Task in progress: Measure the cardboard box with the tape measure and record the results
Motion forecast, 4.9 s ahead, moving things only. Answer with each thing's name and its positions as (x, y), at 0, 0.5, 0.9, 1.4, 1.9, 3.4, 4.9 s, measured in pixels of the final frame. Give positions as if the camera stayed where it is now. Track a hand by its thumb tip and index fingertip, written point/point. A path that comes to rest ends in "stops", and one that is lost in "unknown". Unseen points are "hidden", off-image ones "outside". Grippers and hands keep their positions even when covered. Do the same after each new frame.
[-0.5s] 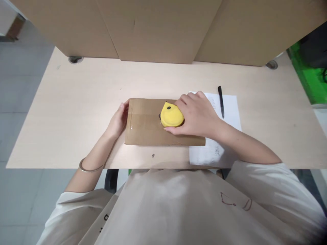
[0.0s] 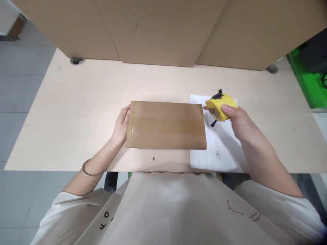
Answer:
brown cardboard box: (167, 125) (158, 105) (174, 116) (170, 118) (171, 119) (165, 112) (169, 130)
yellow tape measure: (202, 100) (263, 61) (199, 71) (167, 52) (192, 50) (170, 37) (153, 86)
left hand: (133, 108)/(136, 108) (115, 134)/(111, 101) (179, 166)/(176, 148) (156, 81)/(148, 49) (159, 87)/(161, 58) (154, 83)/(148, 57) (153, 107)/(146, 90)

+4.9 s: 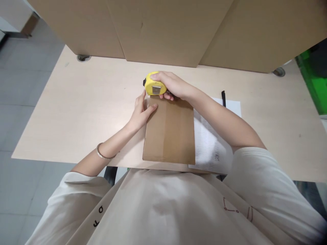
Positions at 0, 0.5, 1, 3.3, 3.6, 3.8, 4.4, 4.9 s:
brown cardboard box: (169, 129) (170, 127) (171, 127) (167, 119) (169, 113) (172, 107) (169, 117) (169, 121)
yellow tape measure: (155, 84) (190, 84) (209, 91) (188, 78) (207, 80) (230, 93) (225, 112) (133, 88)
left hand: (154, 105)/(148, 88) (153, 107)/(153, 83) (153, 106)/(154, 84) (137, 149)/(136, 132) (137, 121)/(131, 107) (142, 104)/(135, 94) (141, 105)/(139, 87) (143, 107)/(143, 90)
right hand: (147, 75)/(152, 86) (181, 77)/(188, 88) (207, 85)/(202, 95) (181, 72)/(186, 79) (204, 72)/(203, 82) (230, 84)/(219, 89) (218, 104)/(215, 110) (116, 80)/(135, 94)

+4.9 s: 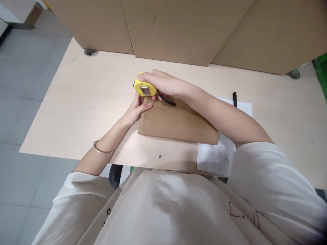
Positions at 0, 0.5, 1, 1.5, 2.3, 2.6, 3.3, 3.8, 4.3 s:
yellow tape measure: (145, 85) (191, 92) (236, 100) (238, 98) (172, 101) (179, 104) stops
black pen: (235, 100) (235, 100) (235, 100) (235, 100) (235, 100) (235, 100) (253, 98) (265, 111) (268, 113)
left hand: (152, 106)/(151, 87) (152, 105)/(151, 82) (150, 104)/(150, 81) (150, 104)/(149, 81) (150, 111)/(149, 85) (149, 111)/(149, 86) (211, 162)/(220, 139) (213, 170)/(222, 154) (213, 172)/(221, 156)

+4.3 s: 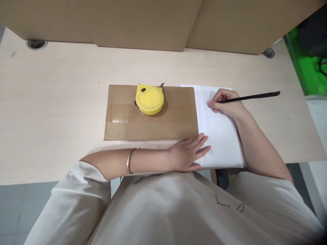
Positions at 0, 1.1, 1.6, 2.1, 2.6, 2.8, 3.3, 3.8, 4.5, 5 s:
yellow tape measure: (150, 99) (150, 99) (150, 99) (150, 99) (150, 99) (150, 99) (150, 99) (150, 99) (151, 99) (239, 76)
black pen: (245, 98) (243, 97) (244, 97) (244, 96) (243, 97) (246, 96) (232, 81) (206, 93) (206, 102) (206, 102)
left hand: (200, 166)/(207, 147) (201, 165)/(209, 148) (200, 165)/(209, 148) (201, 165)/(209, 148) (201, 165)/(209, 148) (201, 164)/(209, 148) (201, 165)/(208, 147) (200, 163)/(207, 146) (142, 136)/(156, 119) (110, 95)/(112, 91)
right hand: (199, 105)/(216, 104) (203, 105)/(214, 106) (203, 105)/(215, 105) (202, 105)/(215, 105) (203, 106)/(215, 105) (207, 106)/(216, 105) (211, 89)/(225, 102) (208, 100)/(214, 107) (147, 120)/(145, 85) (224, 73)/(213, 80)

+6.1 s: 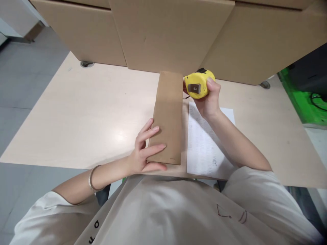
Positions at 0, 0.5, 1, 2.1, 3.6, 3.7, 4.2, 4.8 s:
brown cardboard box: (168, 118) (166, 122) (167, 122) (167, 120) (168, 129) (169, 129) (168, 133) (168, 135)
yellow tape measure: (199, 84) (166, 66) (195, 68) (164, 62) (189, 98) (185, 100) (152, 91) (160, 93)
left hand: (162, 177)/(165, 149) (164, 79)/(167, 78) (162, 88)/(168, 71) (159, 86)/(164, 67) (154, 116)/(154, 99) (155, 117)/(153, 102) (159, 110)/(157, 91) (155, 91)/(160, 97)
right hand: (200, 69)/(182, 78) (151, 56)/(166, 69) (184, 57)/(188, 74) (147, 55)/(164, 60) (192, 83)/(187, 100) (186, 85)/(183, 101) (136, 83)/(150, 92) (146, 82)/(159, 92)

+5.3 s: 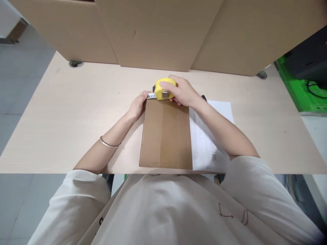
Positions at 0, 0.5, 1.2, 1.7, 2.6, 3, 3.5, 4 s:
brown cardboard box: (166, 131) (166, 131) (167, 131) (167, 131) (157, 116) (166, 123) (167, 125) (167, 128)
yellow tape measure: (165, 89) (201, 94) (180, 90) (158, 86) (204, 92) (222, 125) (163, 97) (142, 99)
left hand: (149, 89)/(153, 96) (151, 89)/(154, 96) (149, 89)/(154, 97) (141, 110)/(143, 99) (130, 114)/(131, 105) (141, 114)/(141, 102) (141, 115)/(137, 97) (144, 116)/(142, 105)
right hand: (152, 80)/(166, 89) (199, 83)/(196, 92) (172, 77)/(180, 90) (149, 76)/(160, 84) (206, 77)/(197, 88) (226, 112)/(214, 118) (151, 88)/(163, 96) (123, 92)/(142, 98)

